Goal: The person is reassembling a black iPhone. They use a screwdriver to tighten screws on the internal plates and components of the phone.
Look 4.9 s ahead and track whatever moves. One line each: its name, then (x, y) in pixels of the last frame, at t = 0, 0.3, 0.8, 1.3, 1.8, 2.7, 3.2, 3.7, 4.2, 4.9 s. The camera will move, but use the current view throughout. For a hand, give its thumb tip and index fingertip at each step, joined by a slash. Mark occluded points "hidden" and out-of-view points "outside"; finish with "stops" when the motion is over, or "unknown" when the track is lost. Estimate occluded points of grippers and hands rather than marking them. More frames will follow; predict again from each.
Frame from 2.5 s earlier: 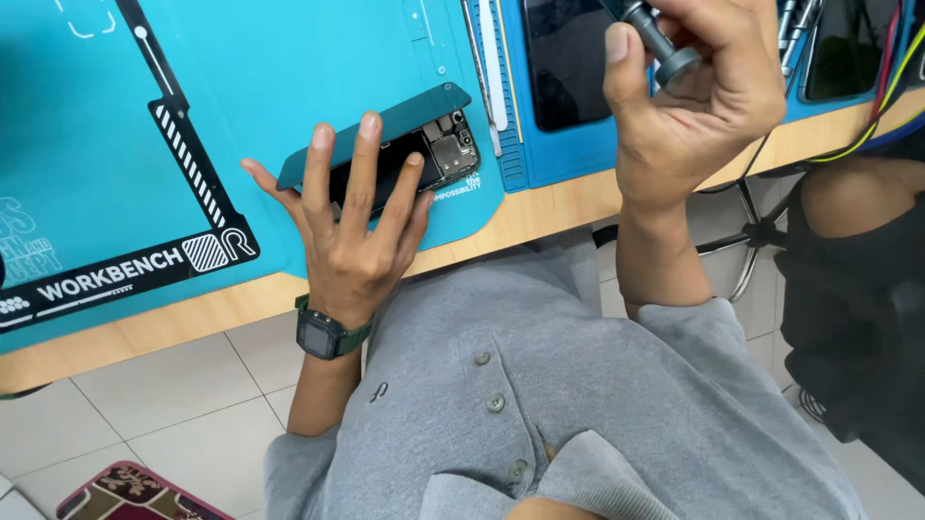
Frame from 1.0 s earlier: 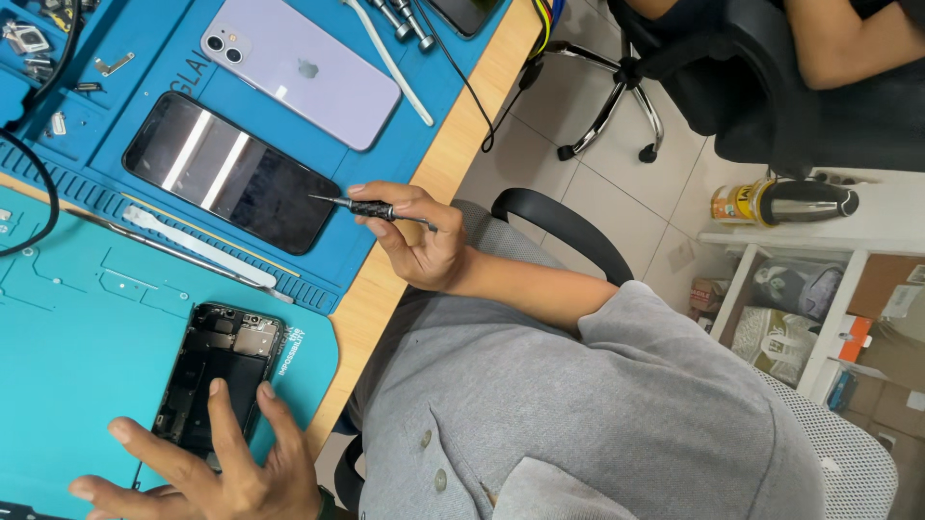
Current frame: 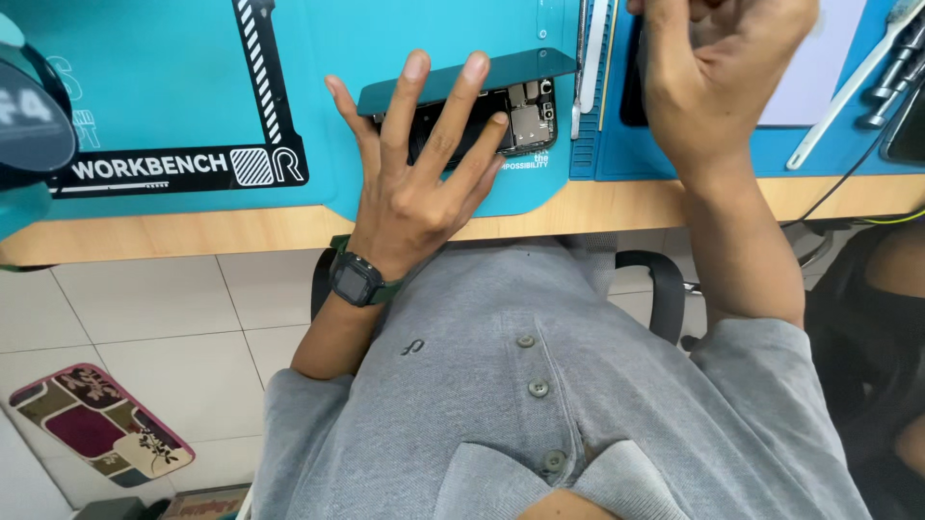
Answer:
dark metal precision screwdriver: hidden hidden hidden (650, 89) (598, 112) (591, 118) (592, 118) (594, 116) (694, 93) (686, 92)
left hand: (503, 146)/(503, 131) (504, 137)/(506, 127) (506, 133)/(507, 122) (512, 121)/(493, 114) (505, 132)/(487, 124) (496, 121)/(489, 125) (497, 120)/(490, 124) (506, 123)/(494, 113) (528, 135)/(507, 92) (534, 96)/(516, 75)
right hand: outside/(659, 12) outside outside (685, 77)/(705, 59) (617, 102)/(643, 99) (603, 106)/(640, 104) (603, 108)/(639, 104) (607, 106)/(643, 105) (686, 91)/(770, 90) (678, 90)/(776, 79)

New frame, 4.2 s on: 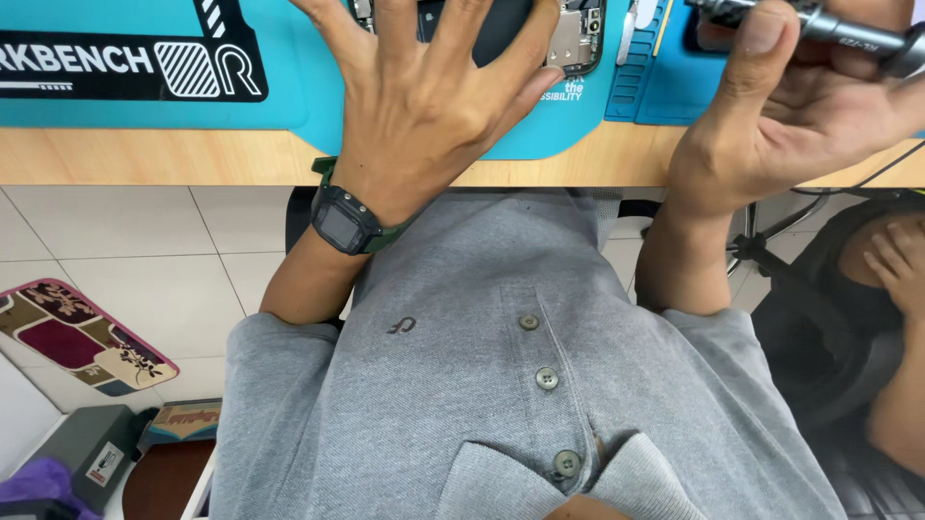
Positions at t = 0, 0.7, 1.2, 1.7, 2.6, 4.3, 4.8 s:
dark metal precision screwdriver: (795, 22) (775, 21) (777, 24) (777, 22) (773, 21) (768, 18) (764, 18)
left hand: (562, 60)/outside (578, 3)/outside outside outside (572, 2)/outside outside outside
right hand: (784, 17)/(904, 26) (764, 16)/(905, 13) (765, 19)/(898, 10) (765, 18)/(893, 8) (753, 12)/outside stops

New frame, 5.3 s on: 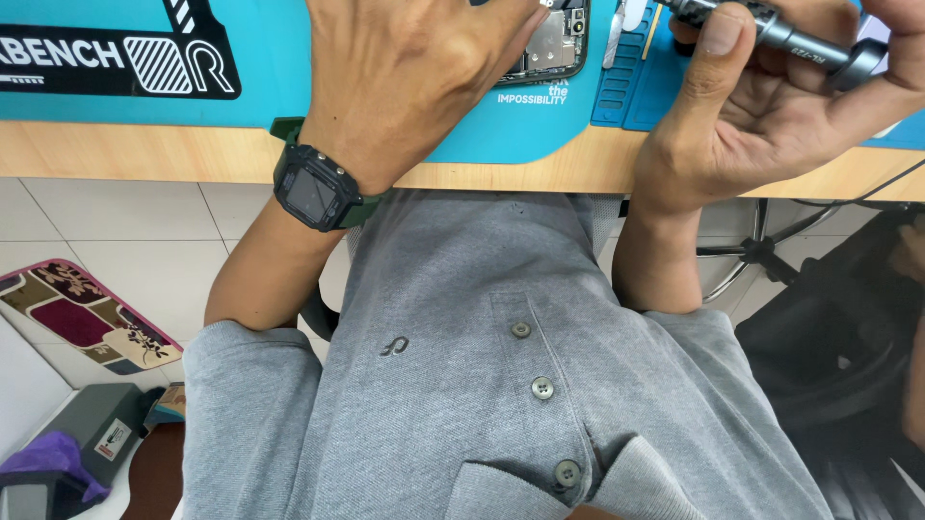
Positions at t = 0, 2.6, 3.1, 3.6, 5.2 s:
dark metal precision screwdriver: (760, 25) (776, 34) (777, 31) (775, 26) (683, 25)
left hand: outside outside outside (420, 1)/(471, 45) outside/(473, 41)
right hand: (746, 14)/(880, 7) (761, 25)/(901, 26) (759, 23)/(901, 21) (740, 23)/(886, 8) (664, 28)/(759, 18)

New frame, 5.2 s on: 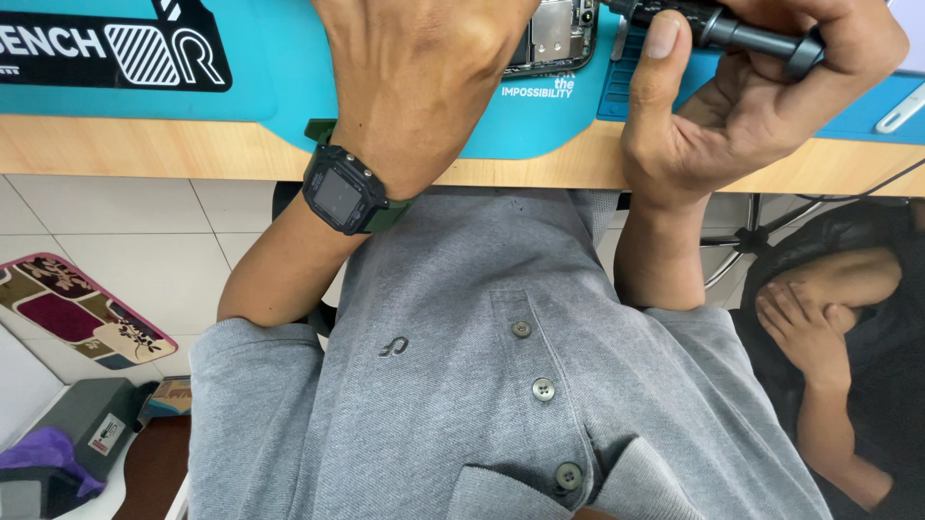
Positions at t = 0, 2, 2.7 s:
left hand: outside/(479, 37) outside/(463, 27) outside
right hand: (681, 27)/(782, 18) (690, 18)/outside (693, 18)/outside

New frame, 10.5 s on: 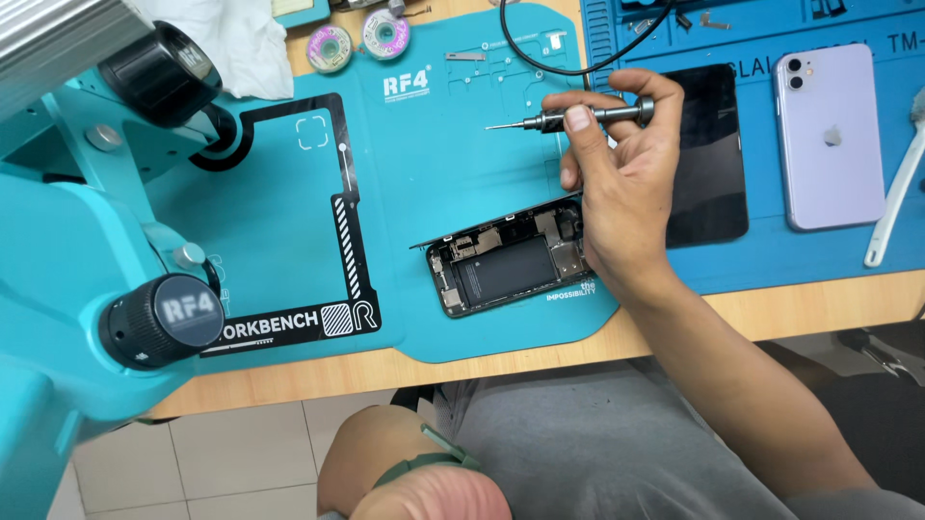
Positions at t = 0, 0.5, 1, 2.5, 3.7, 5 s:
dark metal precision screwdriver: (578, 118) (584, 124) (570, 132) hidden (575, 121) (558, 119)
right hand: (578, 112)/(617, 95) (581, 119)/(619, 102) (586, 128)/(634, 86) (585, 127)/(625, 92) (580, 118)/(613, 100) (566, 123)/(596, 139)

